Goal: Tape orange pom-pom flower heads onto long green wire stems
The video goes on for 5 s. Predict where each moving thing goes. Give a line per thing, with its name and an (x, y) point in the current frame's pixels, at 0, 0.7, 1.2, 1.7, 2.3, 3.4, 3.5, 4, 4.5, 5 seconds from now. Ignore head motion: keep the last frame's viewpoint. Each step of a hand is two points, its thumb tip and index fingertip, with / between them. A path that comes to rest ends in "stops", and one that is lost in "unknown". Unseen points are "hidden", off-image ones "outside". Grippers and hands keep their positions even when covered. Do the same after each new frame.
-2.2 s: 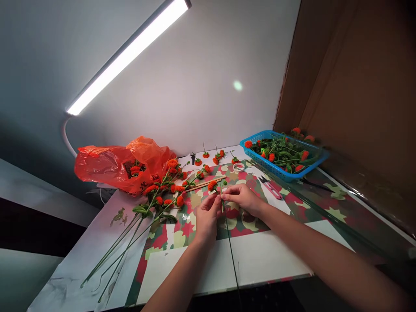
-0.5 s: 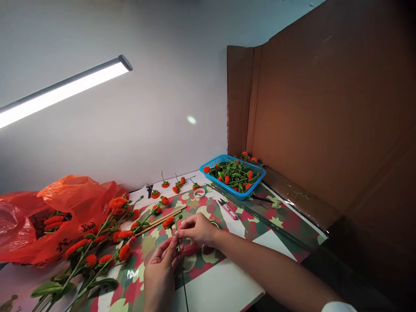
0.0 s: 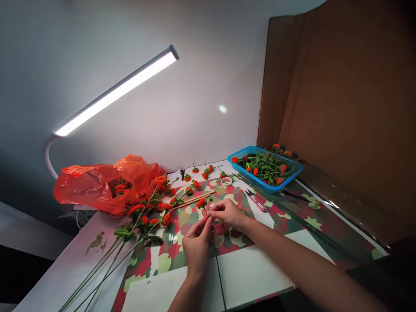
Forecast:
left hand: (212, 220)/(209, 216) (211, 221)/(209, 216) (215, 220)/(216, 220) (217, 220)/(218, 224) (214, 219)/(215, 221) (215, 222)/(216, 225) (215, 223)/(216, 227) (211, 224)/(214, 227) (203, 211)/(199, 205) (202, 217)/(191, 210)

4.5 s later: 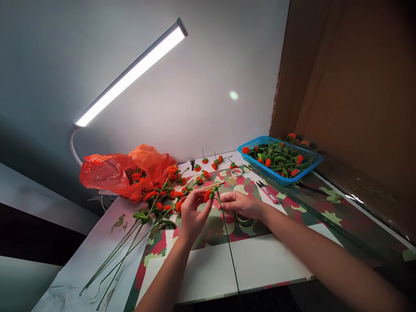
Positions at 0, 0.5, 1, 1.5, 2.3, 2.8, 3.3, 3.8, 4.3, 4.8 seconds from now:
long green wire stem with orange flower: (228, 239) (226, 240) (225, 240) (223, 239) (220, 238) (220, 239) (222, 238) (219, 237) (225, 238) (224, 241)
left hand: (214, 200)/(210, 193) (213, 205)/(202, 198) (210, 194)/(208, 190) (216, 198)/(213, 198) (216, 200)/(218, 201) (215, 199)/(217, 201) (218, 200)/(218, 200) (216, 200)/(219, 201) (217, 201)/(220, 199) (219, 214)/(221, 217)
right hand: (222, 206)/(218, 209) (219, 204)/(220, 210) (217, 207)/(221, 211) (217, 206)/(220, 210) (213, 206)/(212, 208) (213, 205)/(214, 208) (214, 204)/(219, 207) (212, 208)/(220, 212) (216, 206)/(220, 213) (217, 209)/(218, 215)

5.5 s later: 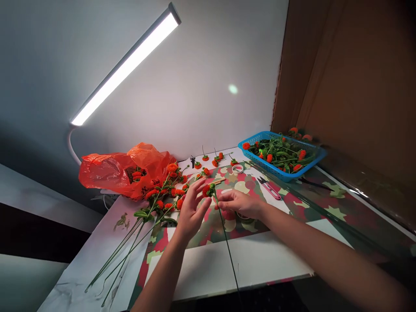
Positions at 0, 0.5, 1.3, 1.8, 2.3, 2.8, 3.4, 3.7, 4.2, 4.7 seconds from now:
left hand: (210, 199)/(206, 184) (211, 199)/(207, 193) (208, 200)/(202, 196) (214, 200)/(214, 193) (215, 198)/(212, 197) (214, 195)/(219, 196) (214, 195)/(222, 194) (216, 200)/(217, 198) stops

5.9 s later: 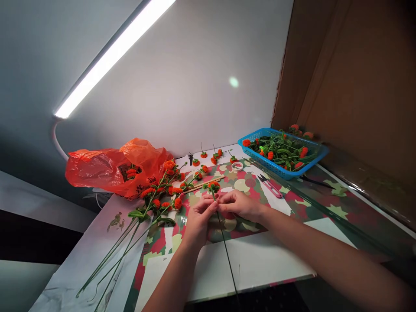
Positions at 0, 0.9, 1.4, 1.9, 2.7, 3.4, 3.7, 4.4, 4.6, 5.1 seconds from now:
left hand: (217, 204)/(218, 205) (215, 200)/(217, 203) (216, 202)/(218, 203) (214, 202)/(218, 203) (214, 202)/(215, 203) (212, 199)/(217, 198) (207, 196)/(205, 194) (210, 196)/(208, 183) (211, 193)/(214, 187) (204, 188)/(205, 180)
right hand: (217, 209)/(227, 215) (215, 209)/(222, 216) (217, 209)/(225, 216) (214, 211)/(223, 216) (211, 211)/(212, 219) (214, 213)/(216, 223) (214, 215)/(212, 221) (215, 212)/(221, 220) stops

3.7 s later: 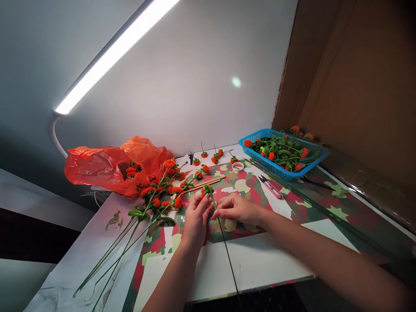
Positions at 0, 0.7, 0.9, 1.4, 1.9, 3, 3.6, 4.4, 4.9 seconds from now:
orange pom-pom flower head: (214, 159) (214, 159) (214, 159) (214, 159) (214, 159) (203, 145) (203, 203) (206, 199) (206, 198)
left hand: (208, 195)/(206, 194) (211, 196)/(209, 182) (212, 192)/(215, 186) (205, 188)/(207, 179) (203, 172)/(203, 169) (200, 144)/(203, 149) (210, 214)/(200, 212) (211, 209)/(206, 213) (217, 220)/(212, 213)
right hand: (215, 214)/(213, 221) (216, 211)/(222, 220) (216, 213)/(224, 220) (216, 213)/(222, 220) (217, 213)/(224, 220) (220, 211)/(221, 219) (215, 211)/(220, 218) stops

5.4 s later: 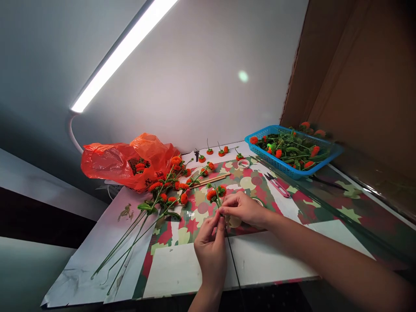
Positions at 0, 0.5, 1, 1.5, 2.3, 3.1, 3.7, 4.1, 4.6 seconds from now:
orange pom-pom flower head: (212, 195) (210, 196) (211, 202) (212, 203) (219, 188) (210, 186) (213, 193) (217, 188) (217, 187)
left hand: (226, 220)/(223, 212) (222, 223)/(221, 217) (222, 224)/(223, 225) (227, 222)/(226, 222) (222, 196)/(223, 198) (216, 194)/(217, 194) (223, 205)/(222, 204) (224, 205)/(220, 199) (221, 205)/(216, 199)
right hand: (218, 210)/(220, 218) (217, 212)/(221, 220) (217, 210)/(228, 220) (218, 211)/(225, 219) (218, 209)/(222, 217) (222, 201)/(223, 207) (221, 198)/(221, 204) (221, 198)/(223, 205) (220, 198)/(225, 206)

